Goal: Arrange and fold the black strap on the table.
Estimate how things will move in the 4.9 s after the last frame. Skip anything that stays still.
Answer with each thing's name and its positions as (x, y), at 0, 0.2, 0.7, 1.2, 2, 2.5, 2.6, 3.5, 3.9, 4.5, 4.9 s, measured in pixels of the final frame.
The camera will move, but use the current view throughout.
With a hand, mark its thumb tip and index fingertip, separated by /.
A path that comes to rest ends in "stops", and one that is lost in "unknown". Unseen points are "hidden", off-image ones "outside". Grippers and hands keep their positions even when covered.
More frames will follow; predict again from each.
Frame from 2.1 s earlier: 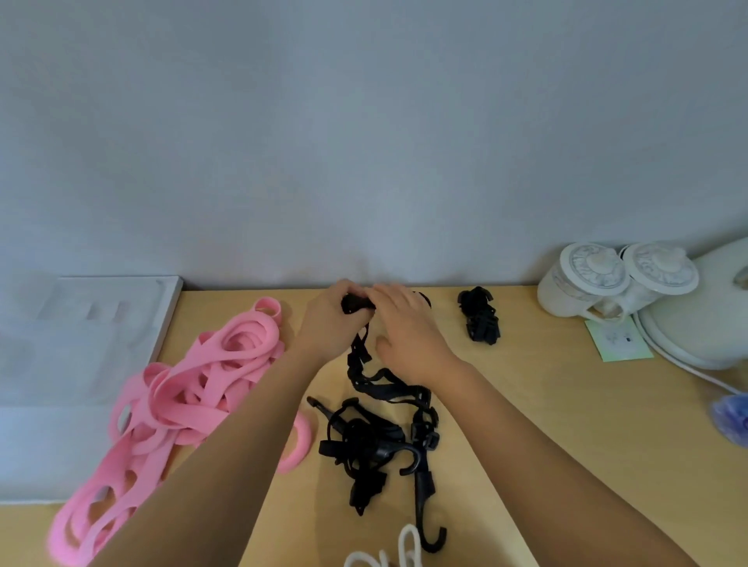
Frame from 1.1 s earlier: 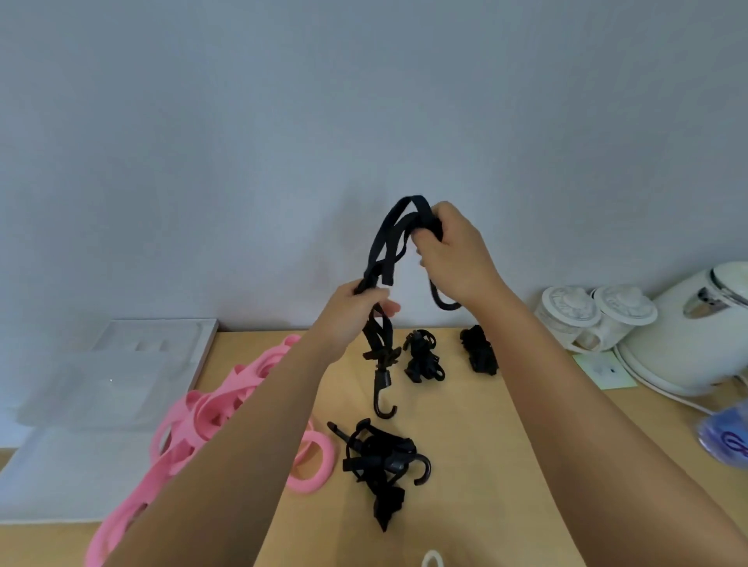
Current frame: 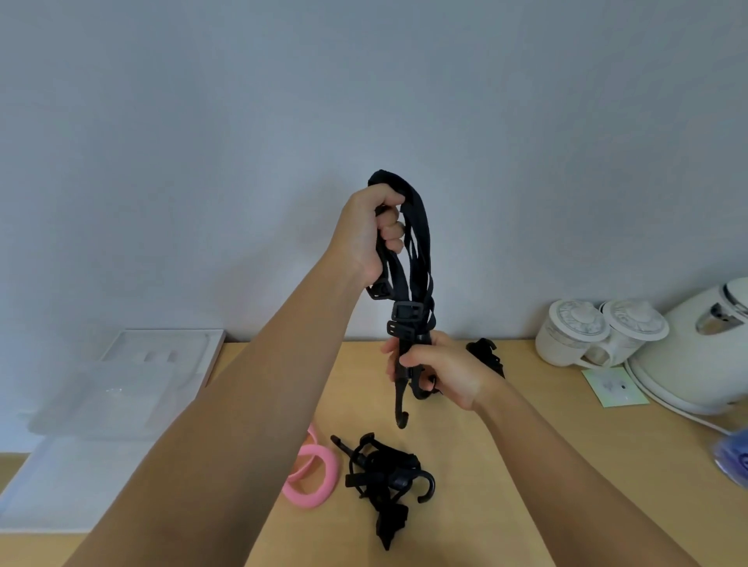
black strap with hooks: (407, 275) (406, 293) (410, 326) (388, 300) (396, 294) (380, 285) (376, 282) (395, 309) (409, 292) (397, 287) (405, 284)
left hand: (398, 205)/(380, 208) (386, 228)/(394, 235) (372, 306)/(371, 334) (384, 295)/(400, 299) (414, 315)/(414, 295) (391, 298)/(394, 281) (386, 296)/(388, 284) (395, 325)/(388, 328) (403, 261)/(388, 282) (385, 215)/(376, 244) (385, 207)/(398, 233)
right hand: (403, 360)/(384, 353) (407, 349)/(398, 349) (404, 326)/(410, 330) (401, 323)/(400, 325) (390, 351)/(397, 305) (397, 330)/(404, 314) (398, 326)/(392, 321) (407, 326)/(415, 258) (392, 318)/(390, 307) (365, 304)/(385, 309) (381, 297)/(411, 303)

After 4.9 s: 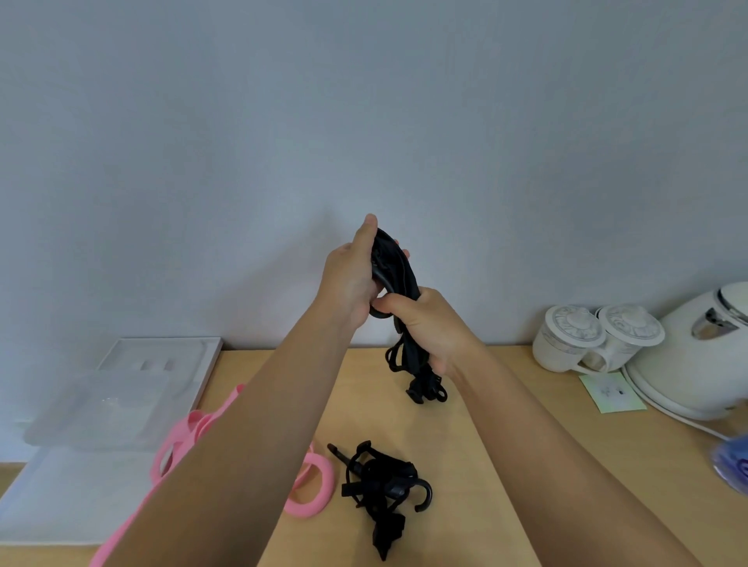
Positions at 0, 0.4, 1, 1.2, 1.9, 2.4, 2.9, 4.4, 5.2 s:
black strap with hooks: (399, 292) (406, 304) (408, 312) (408, 314) (418, 323) (417, 300) (408, 297) (402, 312) (407, 313)
left hand: (379, 215)/(391, 242) (397, 316)/(413, 246) (410, 312)/(430, 261) (395, 338)/(417, 307) (404, 331)/(411, 303) (377, 294)/(373, 287) (367, 297)/(364, 290) (357, 304)/(356, 297) (358, 318)/(357, 298)
right hand: (376, 305)/(405, 311) (401, 329)/(422, 327) (395, 320)/(404, 319) (401, 327)/(425, 328) (416, 338)/(440, 338) (452, 292)/(438, 283) (438, 288)/(443, 280) (429, 327)/(421, 296) (408, 328)/(400, 326)

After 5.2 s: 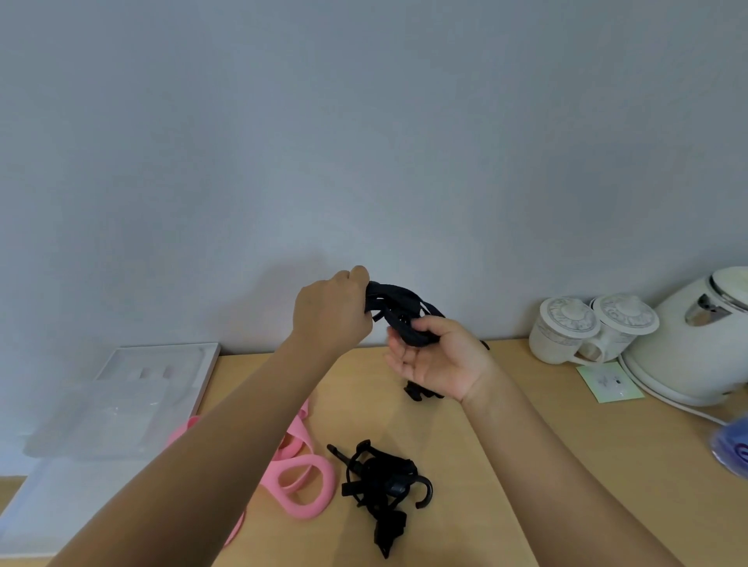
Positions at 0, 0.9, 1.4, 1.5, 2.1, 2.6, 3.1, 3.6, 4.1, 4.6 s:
black strap with hooks: (400, 311) (414, 306) (407, 313) (412, 315) (411, 321) (413, 331) (413, 332) (386, 329) (422, 338) (446, 387)
left hand: (351, 318)/(349, 298) (367, 319)/(362, 316) (379, 312)/(381, 314) (388, 328)/(386, 323) (395, 348)/(385, 347) (403, 383)/(408, 360) (418, 364)/(404, 357) (360, 311)/(342, 320) (416, 347)/(396, 332) (449, 439)/(441, 410)
right hand: (401, 326)/(392, 324) (474, 287)/(463, 266) (403, 351)/(390, 341) (418, 340)/(403, 325) (420, 329)/(406, 313) (425, 343)/(410, 347) (427, 347)/(416, 355) (422, 345)/(422, 364) (429, 388)/(434, 396) (426, 362)/(410, 371)

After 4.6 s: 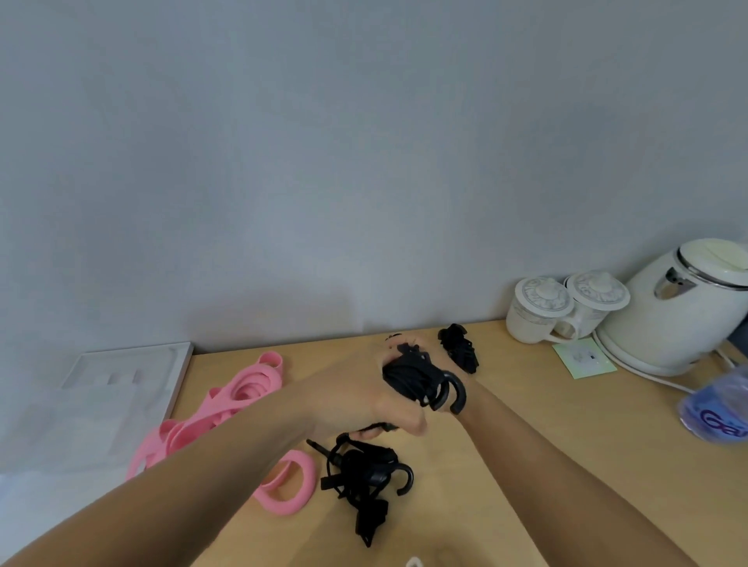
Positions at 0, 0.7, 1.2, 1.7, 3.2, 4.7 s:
black strap with hooks: (418, 376) (407, 378) (387, 330) (378, 291) (371, 273) (383, 319)
left hand: (418, 431)/(409, 402) (399, 426)/(391, 420) (377, 359)/(376, 348) (365, 313)/(360, 315) (375, 304)/(361, 298) (379, 359)/(366, 351)
right hand: (400, 351)/(385, 360) (406, 328)/(403, 335) (410, 310)/(404, 315) (402, 297)/(399, 300) (390, 276)/(381, 258) (393, 311)/(379, 302)

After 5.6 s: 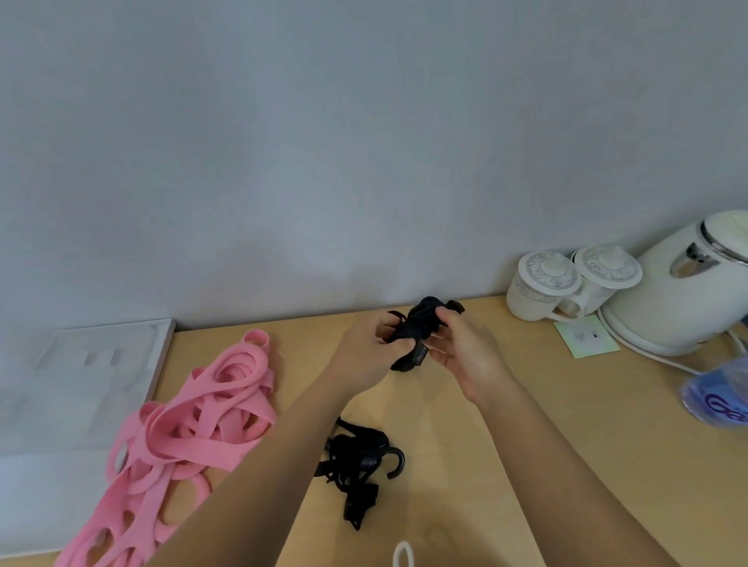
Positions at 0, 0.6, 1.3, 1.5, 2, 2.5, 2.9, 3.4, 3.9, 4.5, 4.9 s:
black strap with hooks: (414, 332) (433, 324) (415, 344) stops
black strap with hooks: (356, 463) (356, 463) (356, 463) (356, 463) (344, 467) (333, 397) (332, 344) (307, 259) (321, 301) (289, 279) (299, 265)
left hand: (409, 340)/(407, 326) (427, 336)/(415, 329) (375, 383)/(374, 351) (344, 403)/(340, 373) (325, 386)/(330, 399) (328, 345)/(339, 359) (348, 340)/(341, 340) (301, 239)/(292, 272) (317, 338)/(276, 305) (312, 280)/(310, 288) (301, 227)/(289, 250)
right hand: (434, 310)/(424, 311) (435, 328)/(432, 313) (392, 346)/(386, 341) (362, 388)/(355, 384) (328, 427)/(340, 423) (338, 332)/(329, 347) (339, 275)/(341, 275) (334, 262)/(352, 276) (311, 216)/(337, 260) (347, 148)/(370, 217) (371, 259)/(373, 296)

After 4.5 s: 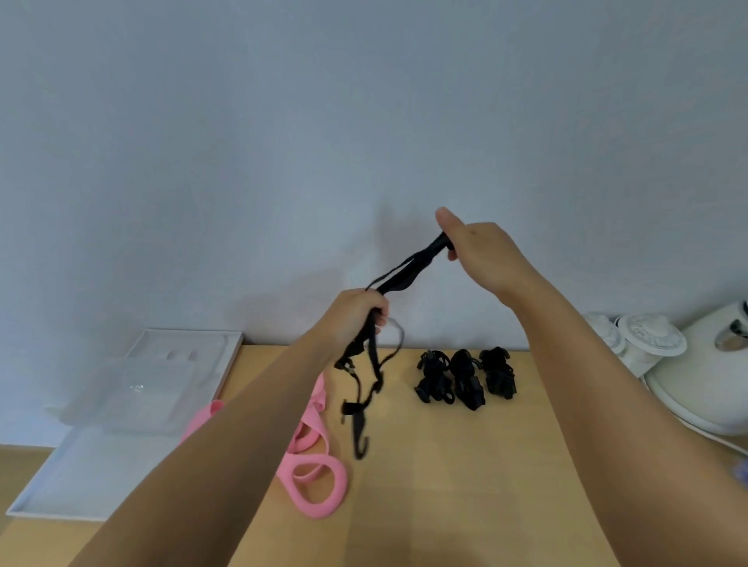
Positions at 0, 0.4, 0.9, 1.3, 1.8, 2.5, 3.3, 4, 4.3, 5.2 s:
black strap with hooks: (380, 298) (385, 289) (389, 322) (388, 313) (405, 297) (401, 281) (411, 275) (418, 326) (399, 325) (399, 358)
left hand: (386, 306)/(386, 311) (388, 260)/(380, 276) (364, 241)/(373, 251) (320, 288)/(320, 277) (345, 292)/(369, 316) (389, 296)/(390, 294) (406, 199)/(402, 190) (397, 310)/(389, 361) (395, 327)/(402, 338) (379, 338)/(381, 366)
right hand: (440, 203)/(445, 258) (437, 294)/(433, 328) (359, 344)/(376, 347) (409, 331)/(428, 325) (429, 295)/(439, 307) (422, 279)/(426, 292) (379, 337)/(381, 327) (390, 323)/(389, 351) (389, 338)/(399, 363) (400, 381)/(413, 396)

